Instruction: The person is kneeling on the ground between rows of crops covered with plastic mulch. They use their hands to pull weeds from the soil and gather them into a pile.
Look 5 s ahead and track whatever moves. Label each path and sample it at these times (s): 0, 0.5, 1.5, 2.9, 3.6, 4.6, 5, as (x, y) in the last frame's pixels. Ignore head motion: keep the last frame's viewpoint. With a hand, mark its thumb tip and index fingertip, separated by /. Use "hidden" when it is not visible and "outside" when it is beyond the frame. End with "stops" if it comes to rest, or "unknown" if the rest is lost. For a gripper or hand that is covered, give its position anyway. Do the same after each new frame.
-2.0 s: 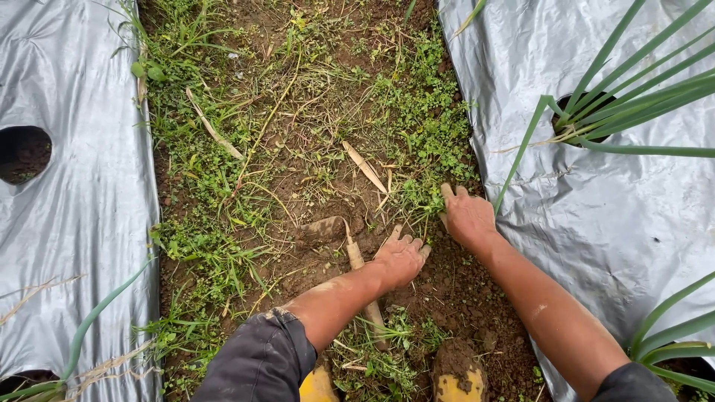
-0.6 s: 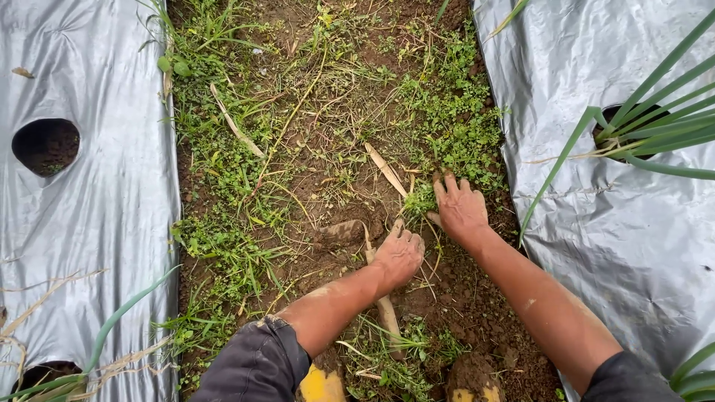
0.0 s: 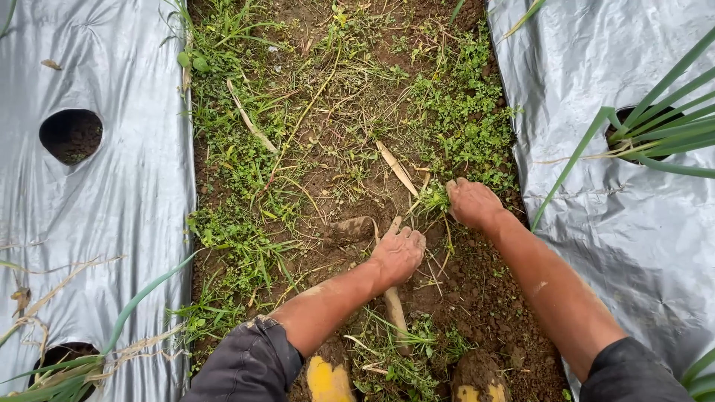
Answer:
leafy green weed clump: (433, 200) (435, 200) (461, 289) hidden hidden hidden hidden
left hand: (404, 250)/(415, 237) (403, 245)/(421, 235) (407, 281)/(407, 272) (376, 271)/(390, 264) (408, 278)/(403, 264) (397, 275)/(392, 275) (393, 268)/(393, 276)
right hand: (453, 195)/(454, 195) (454, 200)/(459, 203) (479, 294)/(475, 277) (449, 363)/(421, 321) (460, 233)/(462, 224) (429, 235)/(429, 216) (434, 232)/(434, 223)

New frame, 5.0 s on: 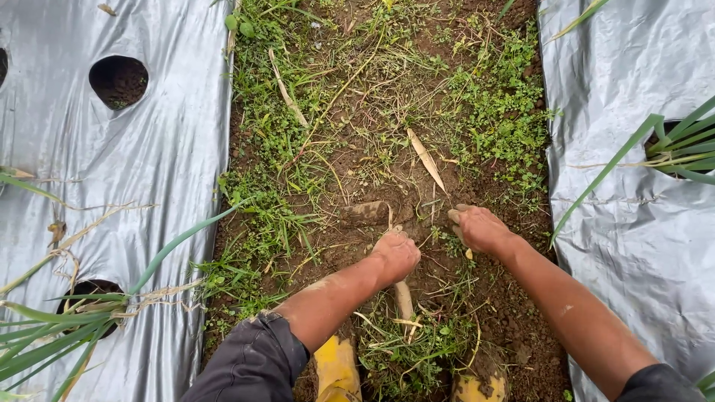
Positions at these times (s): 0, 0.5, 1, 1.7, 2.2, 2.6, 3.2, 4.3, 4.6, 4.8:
left hand: (407, 258)/(406, 266) (408, 258)/(405, 268) (406, 259)/(404, 269) (410, 264)/(408, 265) (416, 266)/(414, 264) (412, 261)/(422, 253) (434, 263)/(450, 255) (425, 295)/(421, 287) (422, 296)/(418, 287) (414, 295)/(412, 285)
right hand: (455, 228)/(455, 219) (437, 239)/(439, 227) (422, 247)/(434, 255) (460, 281)/(460, 271) (471, 271)/(467, 262) (476, 253)/(472, 243) (500, 273)/(511, 248) (495, 275)/(506, 258) (489, 273)/(493, 267) (484, 281)/(487, 272)

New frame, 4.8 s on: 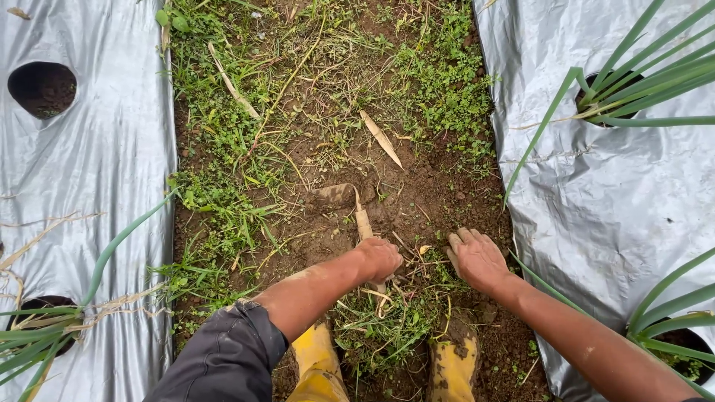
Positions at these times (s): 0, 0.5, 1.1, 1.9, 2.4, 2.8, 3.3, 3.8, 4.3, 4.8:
small wooden-handled hoe: (363, 222) (363, 222) (371, 199) (432, 173) stops
pile of pulled weeds: (388, 320) (388, 320) (388, 320) (388, 320) (394, 335) (389, 335) (379, 328) (377, 316) (359, 245) (352, 248)
left hand: (389, 273)/(386, 265) (375, 269)/(378, 270) (395, 234)/(395, 236) (338, 253)/(357, 235) (369, 309)/(340, 301) (351, 333)/(337, 336) (344, 341)/(352, 338) (358, 317)/(362, 313) (340, 243)/(342, 228) (340, 288)/(332, 280)
right hand: (448, 249)/(451, 241) (410, 276)/(411, 267) (387, 264)/(403, 241) (436, 251)/(438, 222) (394, 292)/(410, 260) (382, 306)/(388, 282) (375, 334)/(379, 303) (369, 319)/(387, 294) (361, 252)/(374, 206) (359, 319)/(365, 313)

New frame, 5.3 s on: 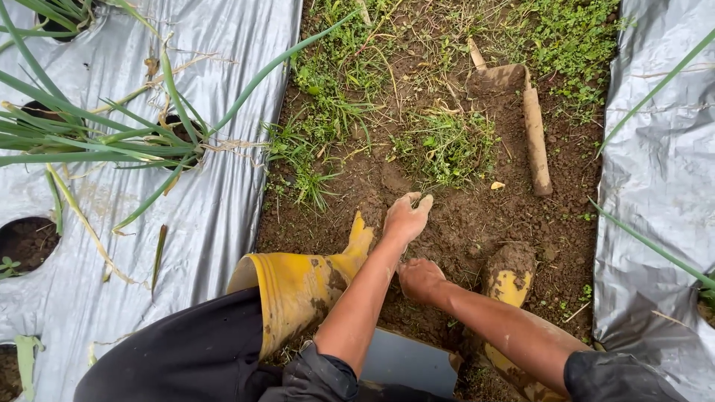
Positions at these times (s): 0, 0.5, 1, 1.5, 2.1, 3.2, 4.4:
left hand: (433, 199)/(422, 199) (449, 206)/(437, 208) (452, 211)/(440, 211) (456, 213)/(445, 214) (456, 212)/(445, 212) (428, 181)/(426, 181) (309, 159)/(304, 151)
right hand: (404, 277)/(407, 277) (437, 282)/(442, 282) (436, 292)/(443, 295) (463, 282)/(470, 285) (464, 286)/(469, 284) (478, 171)/(487, 145) (370, 142)/(357, 124)

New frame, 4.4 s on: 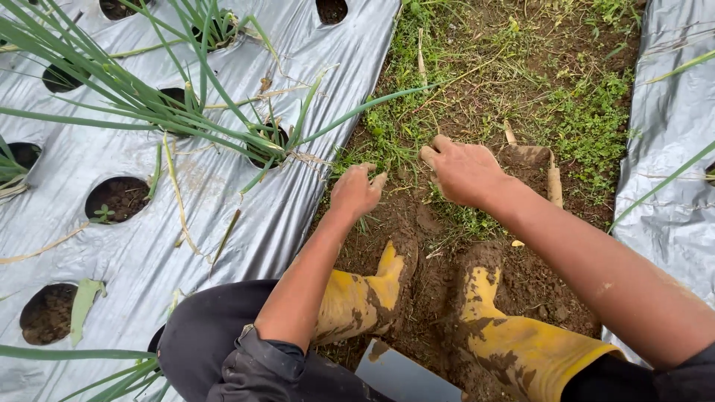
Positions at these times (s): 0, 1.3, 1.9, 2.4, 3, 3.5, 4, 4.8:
left hand: (383, 178)/(374, 172) (363, 232)/(358, 234) (361, 244)/(361, 241) (367, 228)/(366, 221) (362, 261)/(369, 261) (364, 260)/(370, 256) (372, 261)/(371, 258) (361, 238)/(370, 236)
right hand: (440, 173)/(429, 158) (362, 205)/(356, 197) (369, 211)/(367, 210) (374, 203)/(386, 209) (367, 204)/(367, 192) (373, 206)/(368, 207) (352, 227)/(354, 219) (347, 189)/(349, 181)

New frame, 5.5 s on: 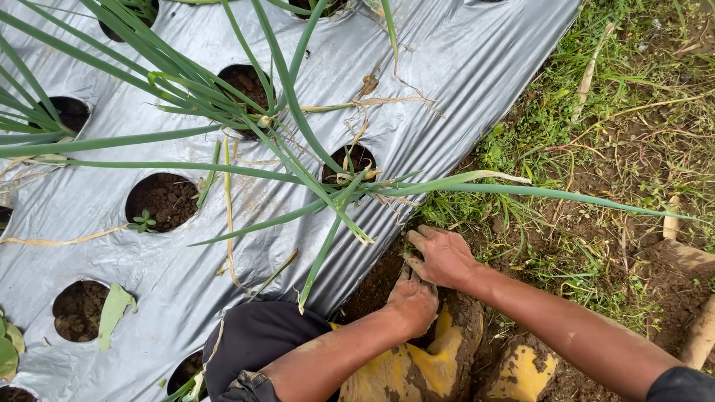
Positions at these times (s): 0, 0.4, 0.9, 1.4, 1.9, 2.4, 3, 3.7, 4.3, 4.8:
left hand: (423, 310)/(423, 308) (423, 306)/(425, 297) (406, 282)/(412, 266) (420, 312)/(430, 290) (417, 314)/(431, 296) (407, 282)/(426, 264) (433, 305)/(431, 269) (426, 307)/(427, 276) stops
right hand: (405, 253)/(408, 229) (418, 245)/(421, 224) (438, 249)/(446, 233) (416, 254)/(430, 239) (405, 257)/(418, 243) (477, 235)/(460, 229) (450, 249)/(456, 240) (457, 255)/(458, 253) (448, 264)/(448, 250) (468, 243)/(470, 235)

